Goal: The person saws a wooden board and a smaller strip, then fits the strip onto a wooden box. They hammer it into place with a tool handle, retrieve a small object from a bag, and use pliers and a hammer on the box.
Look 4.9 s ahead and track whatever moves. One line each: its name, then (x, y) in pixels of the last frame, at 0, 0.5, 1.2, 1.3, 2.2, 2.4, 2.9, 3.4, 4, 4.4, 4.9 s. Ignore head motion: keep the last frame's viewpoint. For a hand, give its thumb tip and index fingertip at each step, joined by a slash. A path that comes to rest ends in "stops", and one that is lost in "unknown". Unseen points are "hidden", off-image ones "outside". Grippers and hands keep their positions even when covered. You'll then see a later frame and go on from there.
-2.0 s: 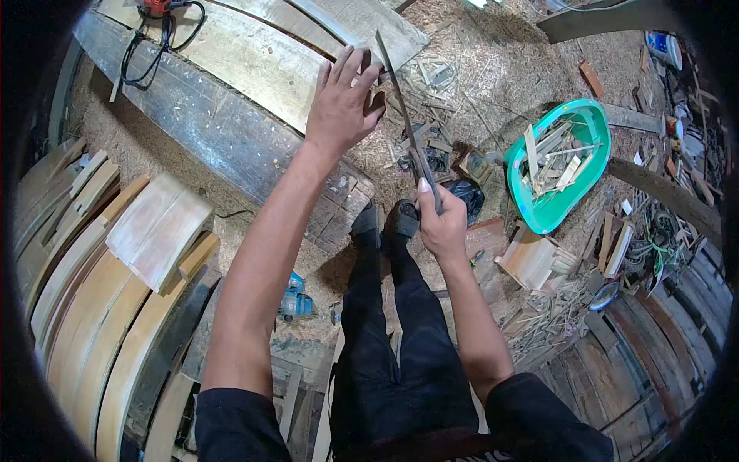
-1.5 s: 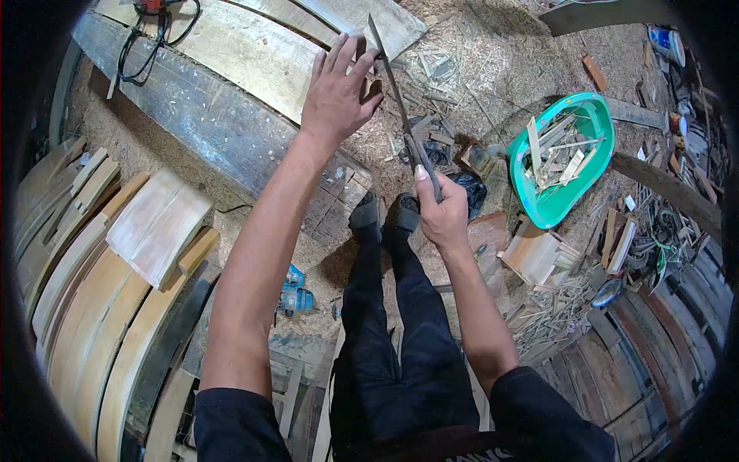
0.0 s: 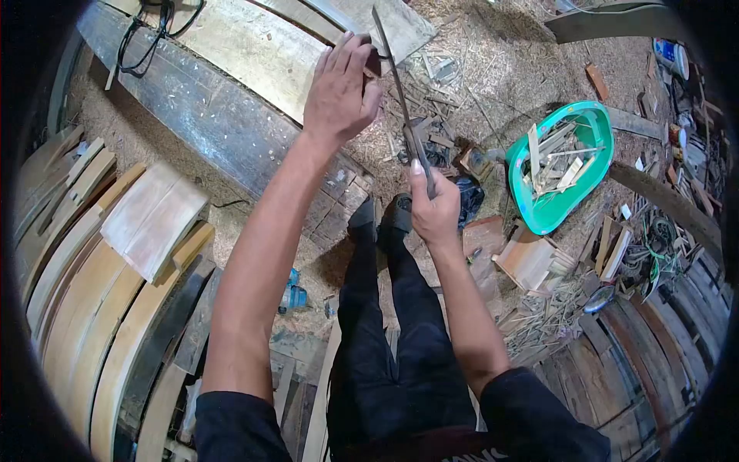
hand saw: (406, 113) (407, 113) (412, 115) (402, 89) (447, 94) (427, 88) (400, 85) (389, 88) (391, 75) (395, 97) (394, 88)
thin wooden strip: (335, 16) (335, 19) (335, 18) (336, 22) (333, 20) (344, 9) (350, 7) (347, 2) (342, 1) (341, 2) (346, 7)
left hand: (373, 80)/(370, 44) (364, 79)/(367, 43) (367, 72)/(365, 34) (370, 77)/(369, 39) (374, 74)/(368, 39) (376, 66)/(375, 34) (358, 77)/(376, 39) (361, 80)/(381, 34) (368, 84)/(382, 37) stops
right hand: (414, 158)/(415, 186) (415, 168)/(418, 192) (421, 163)/(422, 190) (418, 145)/(421, 174) (451, 156)/(442, 182) (434, 147)/(434, 176) (403, 142)/(406, 171) (390, 145)/(393, 175) (395, 138)/(396, 169) (399, 152)/(397, 181) (399, 148)/(398, 178)

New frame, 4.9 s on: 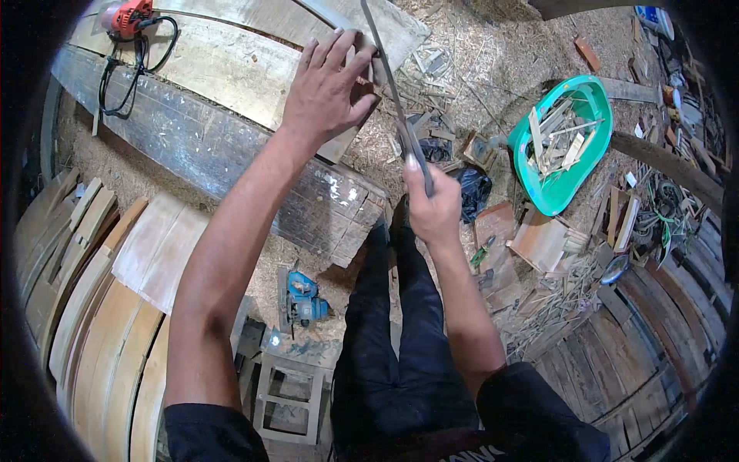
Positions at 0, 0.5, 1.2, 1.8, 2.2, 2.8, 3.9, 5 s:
hand saw: (396, 98) (391, 84) (396, 101) (392, 87) (390, 86) (523, 165) (569, 324) (579, 279)
thin wooden strip: (331, 17) (332, 20) (329, 14) (326, 15) (326, 16) (315, 28) (565, 329) (567, 275)
left hand: (368, 93)/(374, 44) (367, 94)/(371, 47) (362, 88)/(366, 41) (368, 91)/(370, 44) (367, 87)/(362, 40) (368, 48)/(367, 34) (584, 318)/(580, 315) (567, 251)/(569, 238)
right hand: (410, 161)/(412, 190) (405, 148)/(406, 177) (404, 158)/(408, 186) (404, 151)/(406, 177) (402, 155)/(406, 182) (499, 246)/(492, 263) (547, 345)/(546, 340) (564, 279)/(562, 280)

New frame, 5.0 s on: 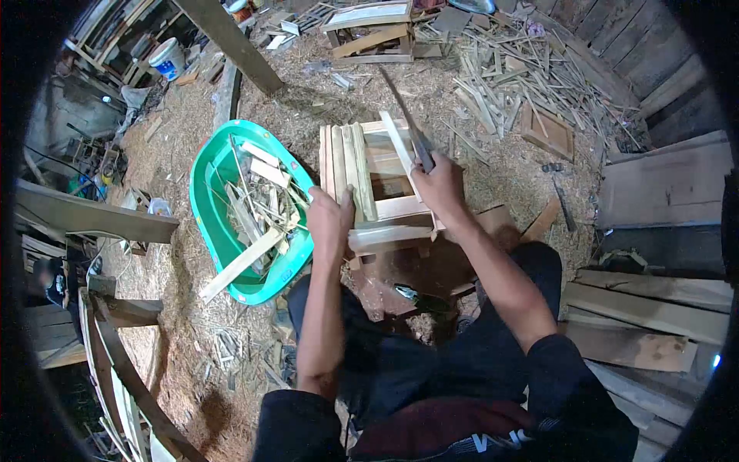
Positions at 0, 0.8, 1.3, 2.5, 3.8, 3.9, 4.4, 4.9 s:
hand saw: (408, 119) (371, 122) (349, 131) (350, 144) stops
thin wooden strip: (405, 159) (377, 165) (387, 198) (362, 189) stops
slatted wooden box: (375, 182) (365, 193) (365, 195) (370, 191) stops
left hand: (348, 188)/(321, 196) (337, 220)/(314, 227) (345, 225)/(311, 220) (370, 248)/(324, 212) (369, 252)/(325, 211) (370, 250)/(324, 210) (370, 243)/(323, 209) (368, 243)/(322, 208)
right hand: (416, 164)/(423, 163) (392, 179)/(401, 169) (382, 176)/(383, 176) (363, 185)/(378, 181) (360, 188)/(374, 187) (358, 188)/(372, 186) (359, 185)/(373, 182) (359, 185)/(373, 179)

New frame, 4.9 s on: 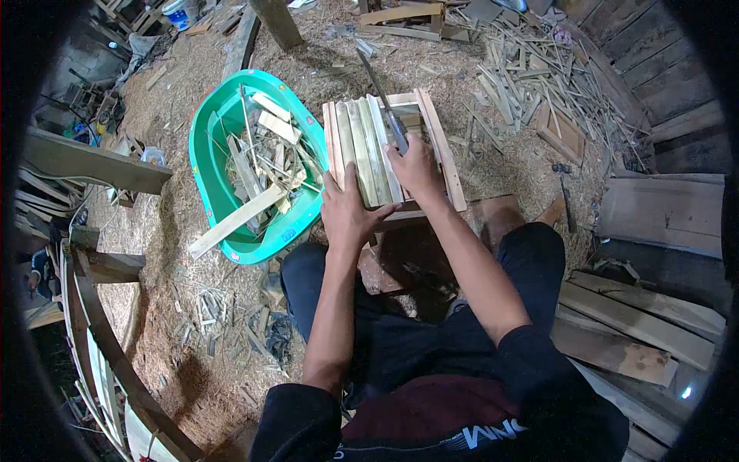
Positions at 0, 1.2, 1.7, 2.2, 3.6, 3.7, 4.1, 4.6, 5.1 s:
hand saw: (385, 102) hidden hidden hidden hidden (111, 439) (133, 417) (142, 428) (143, 427)
thin wooden strip: (386, 150) hidden hidden hidden outside (148, 456) (129, 436) (132, 432) (134, 431)

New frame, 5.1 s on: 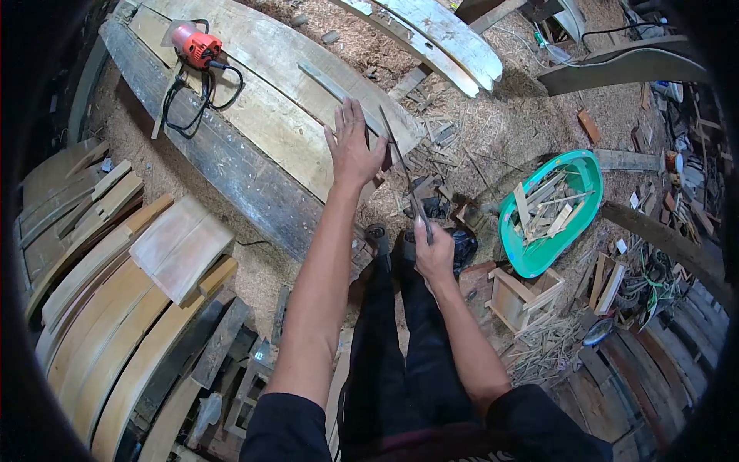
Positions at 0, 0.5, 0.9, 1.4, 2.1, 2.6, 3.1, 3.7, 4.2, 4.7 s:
hand saw: (408, 179) (404, 177) (403, 173) (406, 185) (401, 167) (408, 170) (410, 153) (405, 143) (407, 148) (407, 151)
thin wooden strip: (339, 95) (339, 94) (337, 93) (333, 91) (334, 91) (340, 87) (343, 65) stops
left hand: (384, 138)/(352, 100) (385, 138)/(354, 99) (382, 137)/(351, 98) (382, 134)/(350, 98) (384, 135)/(354, 98) (367, 104)/(344, 81) (354, 64)/(325, 52) (353, 64)/(329, 48) stops
right hand: (417, 222)/(418, 232) (413, 223)/(414, 231) (412, 214)/(414, 226) (411, 219)/(412, 228) (410, 209)/(413, 221) (417, 212)/(422, 228) (417, 187)/(420, 205) (411, 174)/(413, 191) (413, 190)/(415, 208) (410, 195)/(413, 208)

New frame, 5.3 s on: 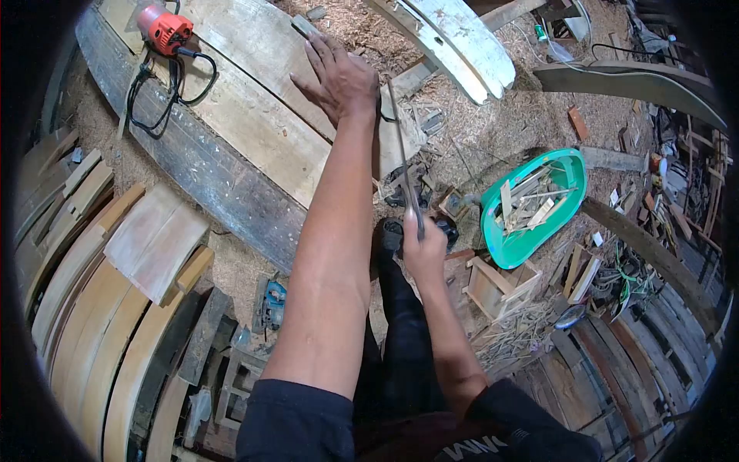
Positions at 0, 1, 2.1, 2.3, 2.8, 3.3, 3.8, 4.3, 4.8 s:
hand saw: (404, 162) (405, 150) (405, 152) (407, 164) (402, 137) (409, 169) (410, 198) (411, 199) (409, 167)
thin wooden strip: (336, 59) (337, 60) (336, 60) (335, 59) (336, 57) (336, 58) (346, 84) stops
left hand: (352, 57)/(324, 35) (350, 54)/(322, 32) (353, 55)/(324, 33) (350, 53)/(322, 31) (350, 53)/(321, 32) (351, 53)/(321, 32) (359, 75)/(327, 56) (358, 71)/(323, 52) (357, 76)/(321, 56)
right hand: (409, 215)/(410, 227) (413, 201)/(414, 219) (411, 201)/(412, 217) (411, 206)/(412, 221) (411, 189)/(412, 205) (415, 219)/(417, 234) (415, 246)/(416, 259) (417, 248)/(417, 260) (410, 223)/(409, 236)

